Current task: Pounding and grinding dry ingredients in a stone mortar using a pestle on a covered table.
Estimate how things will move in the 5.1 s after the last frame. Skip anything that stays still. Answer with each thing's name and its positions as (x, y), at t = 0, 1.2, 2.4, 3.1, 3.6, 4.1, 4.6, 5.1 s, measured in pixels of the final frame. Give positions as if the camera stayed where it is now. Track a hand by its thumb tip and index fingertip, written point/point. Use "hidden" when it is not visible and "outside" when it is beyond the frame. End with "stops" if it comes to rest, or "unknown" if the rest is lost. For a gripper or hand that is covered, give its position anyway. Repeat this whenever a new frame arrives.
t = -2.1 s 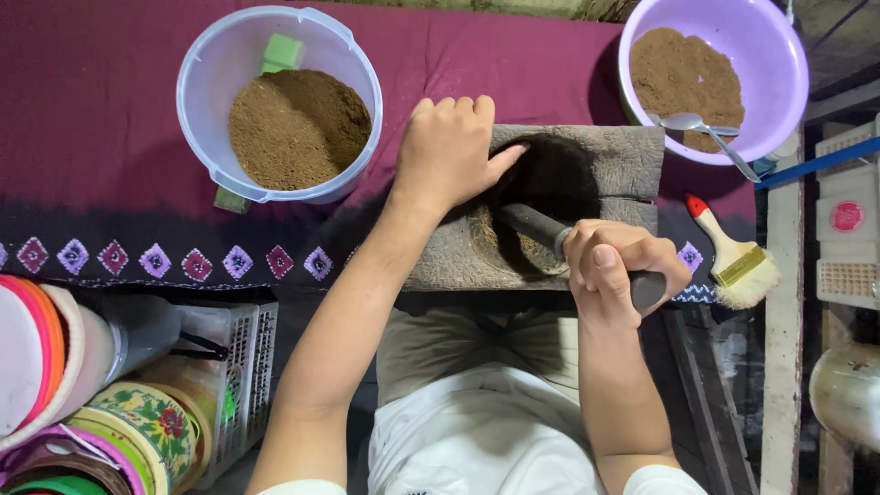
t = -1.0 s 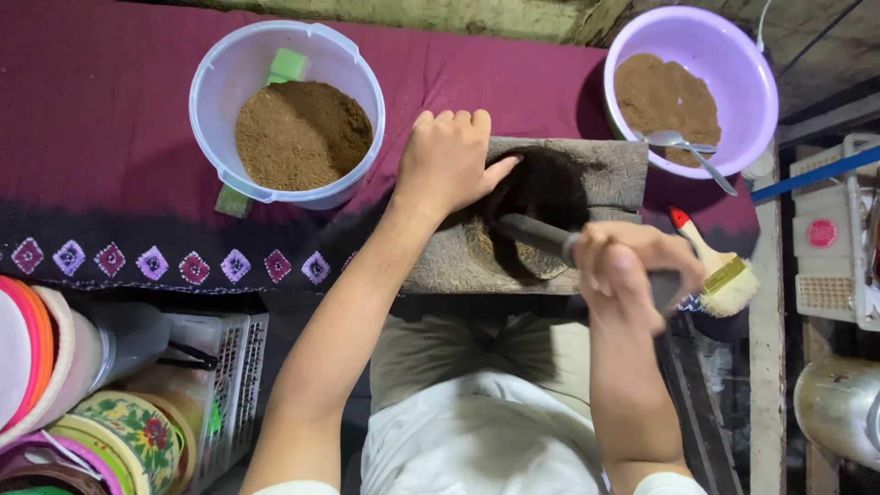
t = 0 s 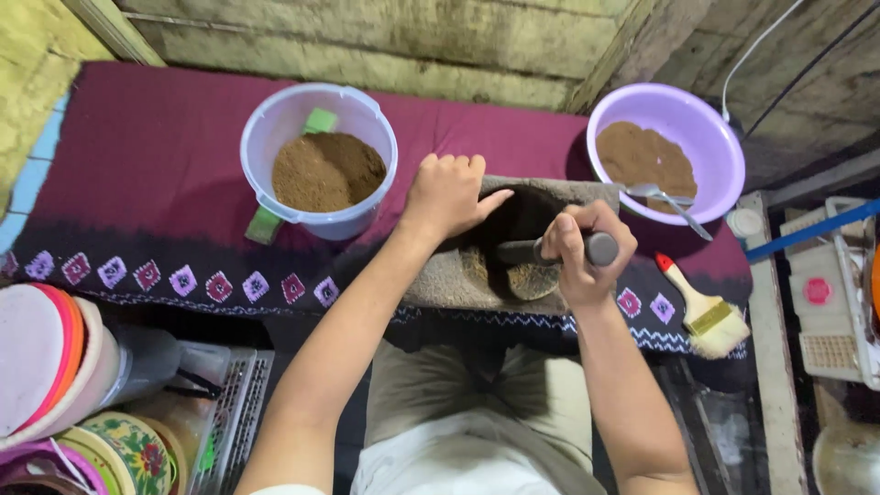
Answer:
dark grey cylindrical pestle: (542, 252) (528, 207) (548, 226) (528, 241) (524, 235) (518, 246) stops
left hand: (509, 198)/(471, 178) (572, 170)/(550, 200) (584, 197)/(559, 236) (549, 222)/(523, 261) (548, 211)/(522, 250) (561, 236)/(529, 266) (551, 206)/(528, 240) (553, 193)/(531, 227)
right hand: (562, 212)/(563, 241) (545, 164)/(550, 158) (565, 175)/(561, 184) (555, 180)/(566, 186) (540, 188)/(565, 185) (538, 189)/(562, 183) (537, 184)/(559, 181) (536, 186)/(554, 189)

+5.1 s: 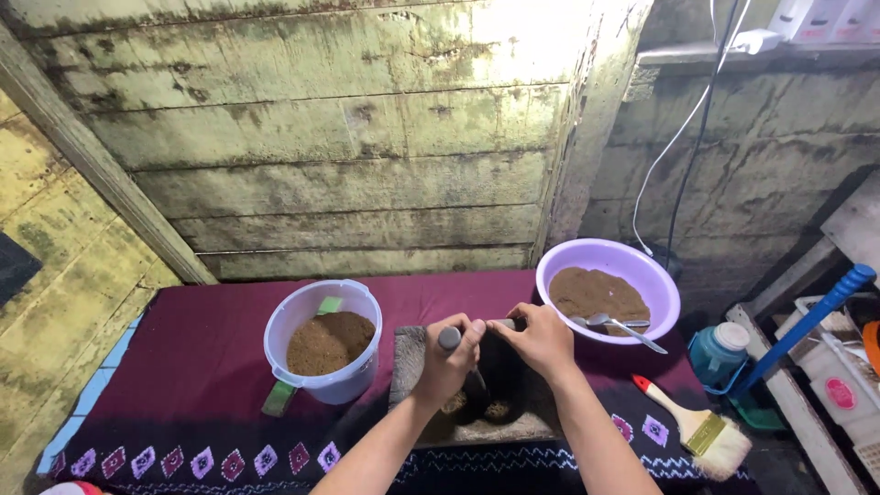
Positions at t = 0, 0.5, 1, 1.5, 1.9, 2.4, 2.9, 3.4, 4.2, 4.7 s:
dark grey cylindrical pestle: (465, 368) (459, 365) (459, 356) (460, 356) (475, 364) (464, 370) (475, 354) (469, 362) (478, 362) (478, 345)
left hand: (484, 324)/(476, 353) (472, 311)/(465, 343) (476, 307)/(468, 334) (472, 315)/(465, 344) (498, 338)/(488, 364) (492, 350)/(477, 380) (497, 323)/(486, 354) (491, 340)/(479, 371) (499, 344)/(480, 367) (493, 334)/(478, 359)
right hand: (489, 324)/(508, 324) (487, 327)/(505, 325) (487, 327)/(504, 326) (488, 329)/(504, 326) (489, 331)/(507, 329) (487, 338)/(505, 327) (492, 342)/(508, 330) (489, 337)/(510, 329) stops

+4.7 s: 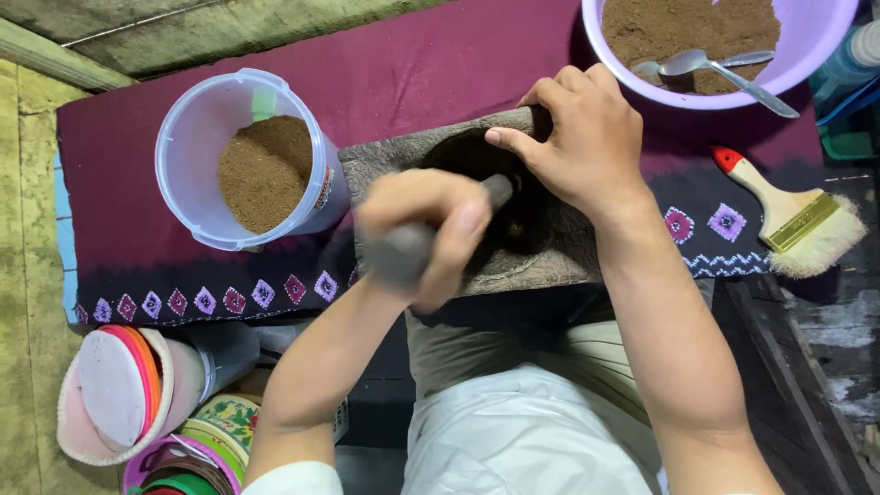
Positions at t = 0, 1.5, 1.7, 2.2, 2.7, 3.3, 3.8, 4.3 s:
dark grey cylindrical pestle: (451, 220) (474, 273) (430, 278) (473, 249) (430, 268) (463, 239) (441, 230) (475, 219)
left hand: (479, 200)/(456, 242) (514, 268)/(483, 291) (449, 284)/(433, 320) (517, 236)/(485, 262) (460, 254)/(423, 320) (506, 202)/(472, 248) (488, 183)/(457, 224) (534, 187)/(502, 217)

